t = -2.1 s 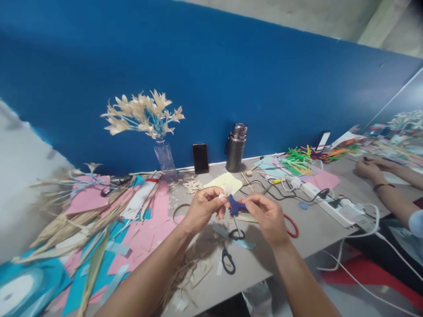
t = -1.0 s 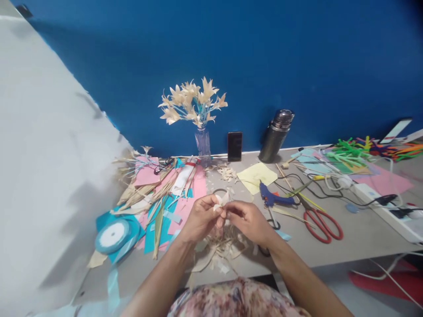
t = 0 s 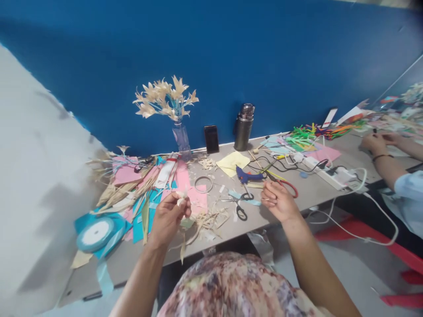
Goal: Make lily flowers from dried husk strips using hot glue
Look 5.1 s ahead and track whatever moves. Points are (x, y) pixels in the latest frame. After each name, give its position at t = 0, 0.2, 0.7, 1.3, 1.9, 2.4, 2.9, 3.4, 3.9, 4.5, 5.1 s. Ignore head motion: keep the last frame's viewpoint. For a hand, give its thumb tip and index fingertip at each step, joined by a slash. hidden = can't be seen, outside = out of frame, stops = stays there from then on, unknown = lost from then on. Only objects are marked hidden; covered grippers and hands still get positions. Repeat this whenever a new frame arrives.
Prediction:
cream husk lily flower: (181, 201) (187, 205) (196, 197) (189, 189) (199, 189) (199, 188) (190, 184) (177, 181) (178, 178) (189, 178) (195, 178)
small cream husk petal: hidden hidden hidden hidden hidden hidden hidden hidden (208, 162) (196, 178) (201, 178)
left hand: (189, 201)/(183, 202) (194, 204)/(188, 205) (202, 201)/(196, 202) (192, 187)/(190, 190) (199, 187)/(198, 188) (201, 187)/(198, 189) (193, 184)/(189, 188) (182, 182)/(178, 189) (182, 179)/(178, 186) (188, 179)/(188, 180) (196, 180)/(193, 182)
right hand: (266, 184)/(265, 187) (275, 193)/(274, 196) (316, 215)/(317, 217) (226, 194)/(224, 198) (201, 189)/(203, 192) (202, 189)/(205, 192) (207, 191)/(208, 195) (212, 164)/(211, 164) (210, 162)/(210, 164) (203, 181)/(202, 184) (206, 181)/(205, 184)

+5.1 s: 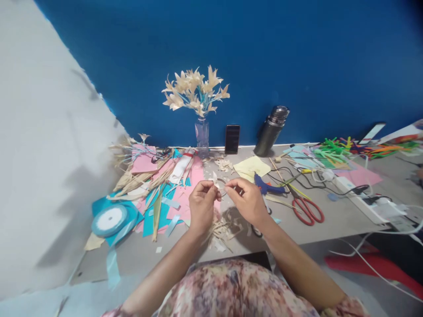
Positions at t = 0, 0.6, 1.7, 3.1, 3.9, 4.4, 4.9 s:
cream husk lily flower: (216, 183) (221, 189) (222, 197) (237, 190) (242, 159) (241, 159) (254, 159)
blue hot glue gun: (266, 187) (266, 187) (266, 187) (266, 187) (263, 183) (293, 169) (280, 170)
left hand: (218, 187)/(213, 187) (223, 195)/(219, 196) (224, 197)/(222, 201) (240, 193)/(236, 197) (247, 159)/(239, 162) (245, 157)/(237, 160) (256, 158)/(250, 160)
right hand: (228, 189)/(226, 191) (228, 187)/(226, 191) (228, 199)/(225, 201) (242, 190)/(240, 196) (275, 189)/(266, 184) (287, 176)/(283, 174) (281, 177)/(271, 178)

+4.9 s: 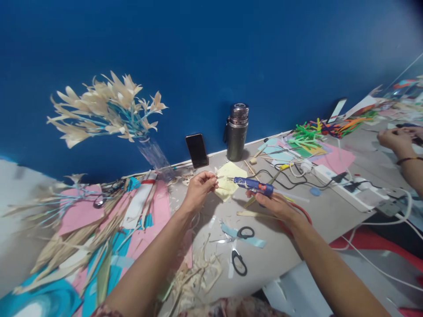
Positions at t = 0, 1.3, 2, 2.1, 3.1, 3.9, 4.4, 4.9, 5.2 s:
cream husk lily flower: (219, 179) (220, 177) (220, 176) (219, 176) (214, 202) (214, 208) (215, 210) (207, 209) (205, 209)
blue hot glue gun: (252, 185) (247, 186) (245, 185) (245, 184) hidden (222, 237) stops
left hand: (220, 178)/(215, 180) (221, 179)/(217, 183) (219, 179)/(215, 183) (218, 178)/(215, 183) (213, 202)/(208, 201) (217, 216)/(216, 214) (218, 218)/(216, 216) (212, 218)/(211, 216) (209, 217)/(208, 218)
right hand: (254, 195)/(246, 194) (249, 195)/(243, 195) (246, 193)/(245, 196) (244, 193)/(247, 196) (225, 197)/(222, 200) (218, 201)/(218, 204) (219, 203)/(219, 207) (213, 208)/(212, 210) (211, 208)/(210, 211)

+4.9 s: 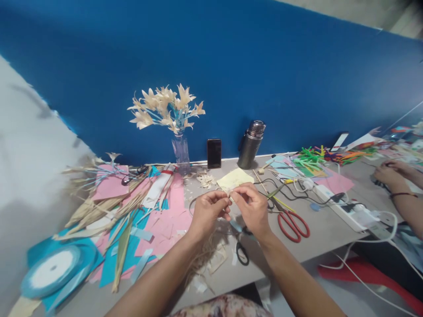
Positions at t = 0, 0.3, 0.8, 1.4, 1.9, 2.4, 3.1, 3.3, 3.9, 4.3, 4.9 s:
cream husk lily flower: (229, 193) (227, 192) (227, 194) (229, 199) (226, 199) (226, 201) (228, 202) (228, 203) (228, 204) (229, 210) (227, 211)
left hand: (233, 199)/(230, 199) (231, 198)/(228, 200) (223, 198)/(224, 204) (230, 202)/(226, 206) (230, 204)/(225, 207) (225, 206)/(226, 210) (232, 207)/(227, 214) (233, 209)/(228, 215) (230, 210)/(226, 214) (227, 213)/(229, 215) (221, 216)/(228, 220)
right hand: (233, 193)/(232, 195) (232, 193)/(231, 195) (234, 196)/(232, 199) (237, 199)/(234, 203) (234, 199)/(232, 203) (232, 200)/(230, 203) (235, 201)/(231, 204) (235, 201)/(232, 205) (237, 202)/(233, 204) (232, 211)/(232, 213) (231, 211)/(230, 215)

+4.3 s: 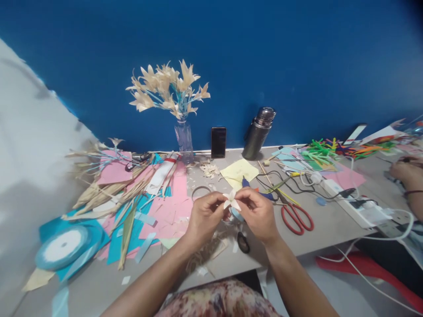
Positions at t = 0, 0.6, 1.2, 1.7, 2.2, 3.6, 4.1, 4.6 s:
cream husk lily flower: (231, 201) (229, 201) (233, 202) (232, 205) (233, 204) (219, 199) (215, 204) (224, 213)
left hand: (229, 203)/(231, 206) (223, 206)/(230, 210) (226, 206)/(231, 210) (226, 208)/(228, 217) (226, 208)/(231, 211) (218, 209)/(219, 209) (217, 210)/(213, 212) (224, 215)/(223, 219)
right hand: (235, 201)/(235, 203) (234, 202)/(233, 206) (239, 206)/(233, 209) (237, 210)/(230, 210) (239, 209)/(233, 210) (220, 208)/(221, 213) (220, 211)/(219, 214) (223, 213)/(225, 215)

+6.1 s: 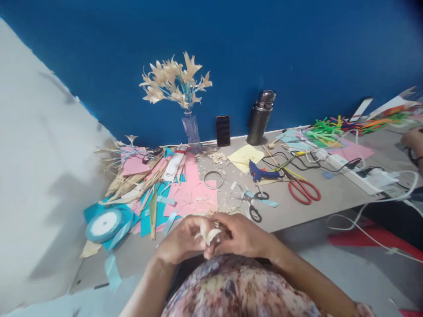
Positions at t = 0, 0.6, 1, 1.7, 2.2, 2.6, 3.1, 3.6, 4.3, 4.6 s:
cream husk lily flower: (210, 235) (190, 208) (225, 188) (216, 202) (219, 194) (223, 195) (215, 191) (221, 184) (194, 176) (188, 174)
left hand: (208, 245)/(204, 245) (191, 211)/(188, 214) (231, 197)/(226, 200) (221, 202)/(222, 204) (218, 200)/(223, 209) (227, 201)/(228, 197) (218, 195)/(218, 194) (222, 192)/(223, 200) (190, 179)/(196, 182) (188, 175)/(191, 181)
right hand: (210, 253)/(206, 233) (358, 230)/(351, 228) (346, 238)/(354, 254) (220, 206)/(220, 206) (218, 200)/(218, 205) (224, 200)/(225, 206) (216, 198)/(217, 202) (222, 194)/(221, 198) (210, 198)/(209, 204) (208, 194)/(208, 201)

